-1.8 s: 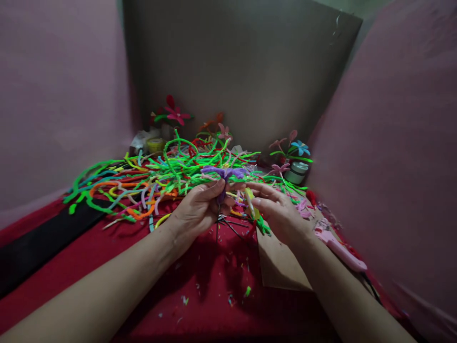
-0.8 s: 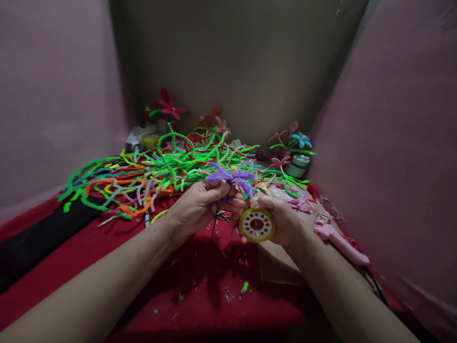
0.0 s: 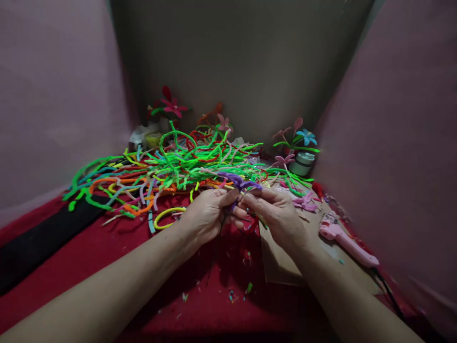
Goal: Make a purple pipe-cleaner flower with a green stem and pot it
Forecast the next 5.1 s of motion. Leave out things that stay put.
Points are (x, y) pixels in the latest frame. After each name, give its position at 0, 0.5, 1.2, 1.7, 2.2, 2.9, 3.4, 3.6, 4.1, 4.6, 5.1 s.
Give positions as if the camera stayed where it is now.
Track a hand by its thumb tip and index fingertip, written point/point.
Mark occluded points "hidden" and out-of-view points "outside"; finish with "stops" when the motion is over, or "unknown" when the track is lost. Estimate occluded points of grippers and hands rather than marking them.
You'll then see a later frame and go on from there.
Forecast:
purple pipe-cleaner flower on wire stem: (238, 184) (244, 188) (246, 186) (248, 187) (251, 186) (250, 183) (237, 171) (242, 178) (242, 180) (243, 185) (247, 187)
left hand: (241, 189)/(245, 201) (248, 195)/(250, 198) (252, 198)/(253, 204) (249, 196)/(251, 205) (254, 199)/(255, 201) (246, 199)/(246, 200) (241, 183)/(237, 188) (242, 188)/(239, 191) (244, 189)/(240, 195) (246, 194)/(243, 200) (251, 198)/(248, 203)
right hand: (247, 196)/(244, 204) (246, 192)/(246, 194) (249, 191)/(244, 200) (248, 193)/(250, 206) (252, 192)/(247, 198) (251, 192)/(250, 197) (254, 191)/(250, 189) (250, 193)/(245, 193) (254, 193)/(256, 209) (251, 197)/(250, 209) (248, 195)/(248, 198)

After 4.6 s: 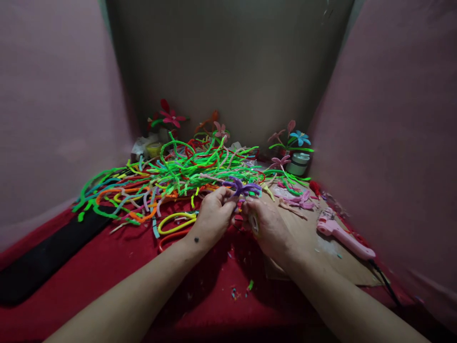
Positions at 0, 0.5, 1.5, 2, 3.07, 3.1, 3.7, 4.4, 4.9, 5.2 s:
purple pipe-cleaner flower on wire stem: (239, 188) (243, 189) (250, 189) (248, 192) (250, 187) (250, 187) (248, 186) (246, 188) (244, 185) (242, 184)
left hand: (242, 196)/(240, 202) (247, 199)/(245, 204) (246, 203)/(249, 205) (246, 197)/(244, 204) (247, 198)/(246, 196) (247, 198)/(246, 196) (248, 207)/(247, 198) (246, 203)/(247, 206) (244, 197)/(240, 204) (241, 192)/(234, 205)
right hand: (247, 199)/(247, 210) (244, 197)/(244, 199) (250, 197)/(245, 193) (246, 200)/(245, 195) (247, 196)/(246, 196) (247, 196)/(246, 196) (248, 193)/(249, 190) (248, 200)/(246, 195) (244, 195)/(242, 188) (242, 201)/(241, 191)

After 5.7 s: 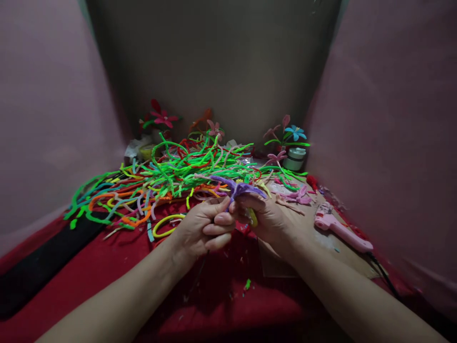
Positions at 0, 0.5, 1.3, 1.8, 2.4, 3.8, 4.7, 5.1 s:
purple pipe-cleaner flower on wire stem: (236, 189) (239, 189) (238, 190) (239, 188) (239, 188) (247, 190) (241, 191) (241, 192)
left hand: (232, 202)/(232, 210) (236, 198)/(235, 206) (235, 197)/(230, 213) (242, 206)/(241, 204) (244, 210)/(238, 213) (240, 211)/(239, 221) (239, 196)/(231, 213) (234, 203)/(236, 215)
right hand: (237, 200)/(238, 201) (239, 202)/(240, 196) (235, 200)/(235, 194) (239, 197)/(240, 192) (239, 196)/(237, 194) (240, 198)/(243, 193) (235, 203)/(237, 197) (241, 200)/(237, 195)

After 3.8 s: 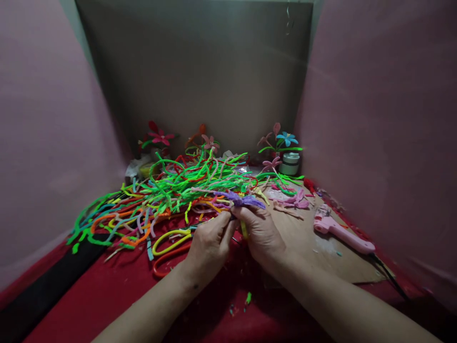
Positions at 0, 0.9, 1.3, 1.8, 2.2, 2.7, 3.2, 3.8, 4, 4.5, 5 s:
purple pipe-cleaner flower on wire stem: (239, 200) (234, 201) (233, 203) (231, 203) (233, 196) (237, 195) (228, 197) (226, 197) (227, 199) (221, 202) (226, 190)
yellow tape roll: (244, 229) (243, 231) (241, 232) (240, 228) (239, 226) (247, 227) (241, 230) (235, 230) (234, 230) (233, 231) (236, 215)
left hand: (235, 222)/(235, 232) (232, 207)/(225, 224) (228, 214)/(231, 227) (231, 212)/(230, 211) (231, 201)/(230, 200) (233, 217)/(236, 202) (223, 216)/(228, 207) (222, 215)/(223, 221) (222, 218)/(227, 212) (221, 218)/(222, 229) (228, 207)/(229, 209)
right hand: (232, 209)/(235, 204) (228, 215)/(229, 208) (232, 211)/(228, 206) (228, 213)/(227, 203) (230, 204)/(230, 202) (231, 205)/(229, 197) (225, 209)/(224, 211) (222, 208)/(217, 211) (222, 206)/(222, 199) (216, 217)/(208, 218) (222, 199)/(227, 199)

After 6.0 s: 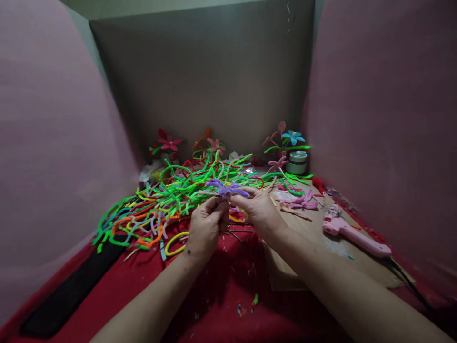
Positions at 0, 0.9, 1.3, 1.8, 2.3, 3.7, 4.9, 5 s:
purple pipe-cleaner flower on wire stem: (226, 191) (231, 195) (232, 194) (233, 199) (228, 207) (223, 218) (228, 206) (227, 206)
left hand: (232, 202)/(227, 208) (234, 209)/(234, 219) (232, 210)/(230, 216) (234, 212)/(236, 222) (202, 192)/(213, 202) (201, 192)/(201, 190) (224, 216)/(231, 217) (224, 216)/(228, 220)
right hand: (227, 197)/(229, 194) (227, 207)/(223, 206) (232, 203)/(237, 207) (232, 206)/(233, 223) (230, 212)/(219, 206) (226, 221)/(216, 220) (231, 214)/(220, 208) (231, 214)/(219, 209)

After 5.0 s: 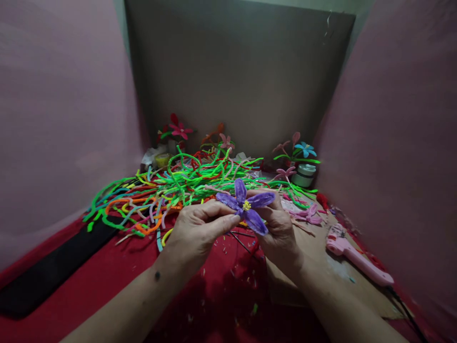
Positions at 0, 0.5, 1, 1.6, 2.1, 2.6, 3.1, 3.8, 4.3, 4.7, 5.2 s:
purple pipe-cleaner flower on wire stem: (245, 207) (246, 205) (252, 202) (253, 195) (249, 193) (247, 192) (248, 197) (248, 199) (246, 197) (251, 200) (246, 196)
yellow tape roll: hidden hidden hidden (260, 222) (259, 226) (255, 226) (257, 228) (254, 230) hidden hidden hidden
left hand: (243, 216)/(244, 221) (244, 216)/(246, 217) (231, 206)/(234, 213) (247, 214)/(246, 211) (246, 205)/(243, 214) (244, 214)/(246, 214) (242, 217)/(242, 224) (241, 222)/(241, 225) (244, 212)/(241, 226) (243, 218)/(243, 224) (242, 210)/(235, 227)
right hand: (246, 216)/(235, 208) (246, 213)/(235, 208) (251, 208)/(245, 206) (249, 202)/(247, 197) (243, 206)/(242, 200) (246, 208)/(244, 207) (244, 208)/(244, 205) (241, 207)/(239, 205) (243, 208)/(241, 216) (243, 208)/(240, 205) (241, 210)/(236, 214)

